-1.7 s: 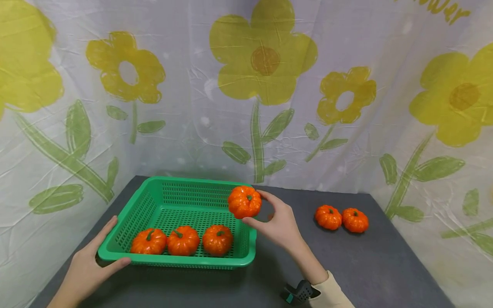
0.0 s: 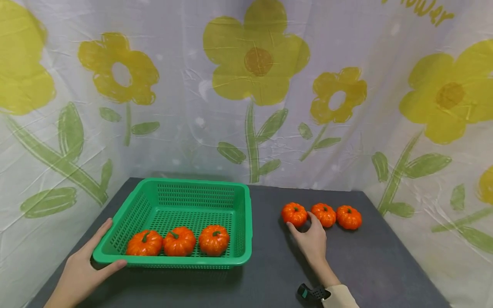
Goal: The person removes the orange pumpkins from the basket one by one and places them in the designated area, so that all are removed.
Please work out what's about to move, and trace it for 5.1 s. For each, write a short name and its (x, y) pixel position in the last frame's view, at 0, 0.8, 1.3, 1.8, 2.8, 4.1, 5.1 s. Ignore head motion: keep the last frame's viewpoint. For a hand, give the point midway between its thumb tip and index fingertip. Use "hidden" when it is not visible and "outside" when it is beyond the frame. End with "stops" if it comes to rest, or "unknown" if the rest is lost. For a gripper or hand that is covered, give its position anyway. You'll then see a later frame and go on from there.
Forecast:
right hand: (294, 216) (297, 218) (297, 219) (297, 219) (292, 210) (216, 214) (213, 236)

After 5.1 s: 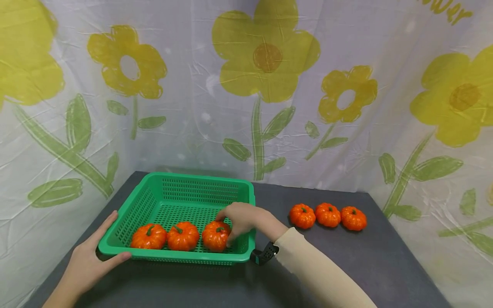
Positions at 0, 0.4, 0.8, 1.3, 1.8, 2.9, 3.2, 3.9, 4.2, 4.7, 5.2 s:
orange pumpkin with short stem: (216, 236) (215, 232) (213, 223) (212, 216) (214, 213) (250, 212) (272, 212) (325, 215) (339, 219) (365, 228) (369, 240)
right hand: (216, 233) (214, 229) (211, 220) (213, 213) (214, 211) (250, 212) (271, 213) (324, 216) (338, 220) (362, 229) (368, 240)

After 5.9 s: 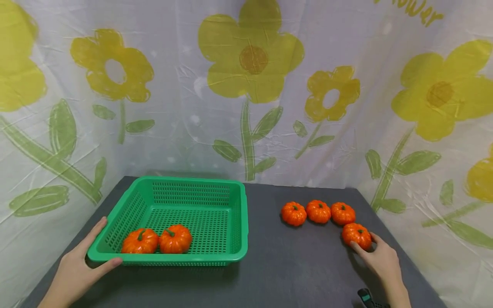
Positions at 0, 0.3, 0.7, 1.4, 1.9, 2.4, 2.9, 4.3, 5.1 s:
right hand: (356, 236) (357, 236) (362, 232) (358, 222) (317, 213) (284, 204) (252, 194) (189, 178) (169, 217)

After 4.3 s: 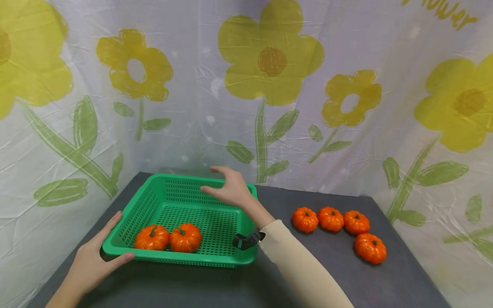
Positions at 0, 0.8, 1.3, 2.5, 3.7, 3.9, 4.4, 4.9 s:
orange pumpkin with long stem: (186, 239) (186, 239) (184, 239) (186, 228) (214, 212) (223, 216) (258, 223) (278, 234)
right hand: (201, 178) (180, 216) (182, 235) (184, 224) (211, 210) (220, 214) (255, 222) (275, 232)

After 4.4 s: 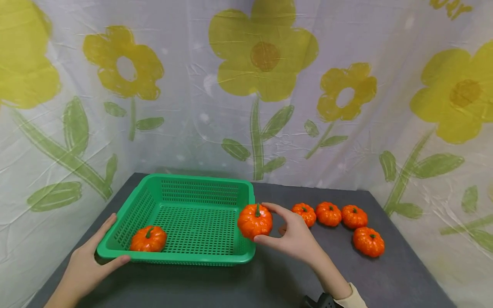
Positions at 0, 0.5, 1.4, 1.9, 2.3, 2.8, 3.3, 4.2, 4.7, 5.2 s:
orange pumpkin with long stem: (255, 222) (275, 231) (303, 235) (324, 236) (330, 237) (333, 238) stops
right hand: (252, 220) (272, 230) (301, 234) (321, 235) (327, 235) (331, 235) (333, 235) (334, 234) (336, 232) (332, 226)

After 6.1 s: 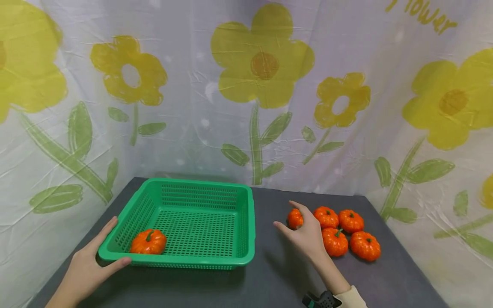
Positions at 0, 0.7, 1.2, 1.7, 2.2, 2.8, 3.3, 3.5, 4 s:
right hand: (278, 212) (230, 200) (208, 199) (190, 201) (186, 201) (180, 186) (175, 195) (169, 207) (163, 230)

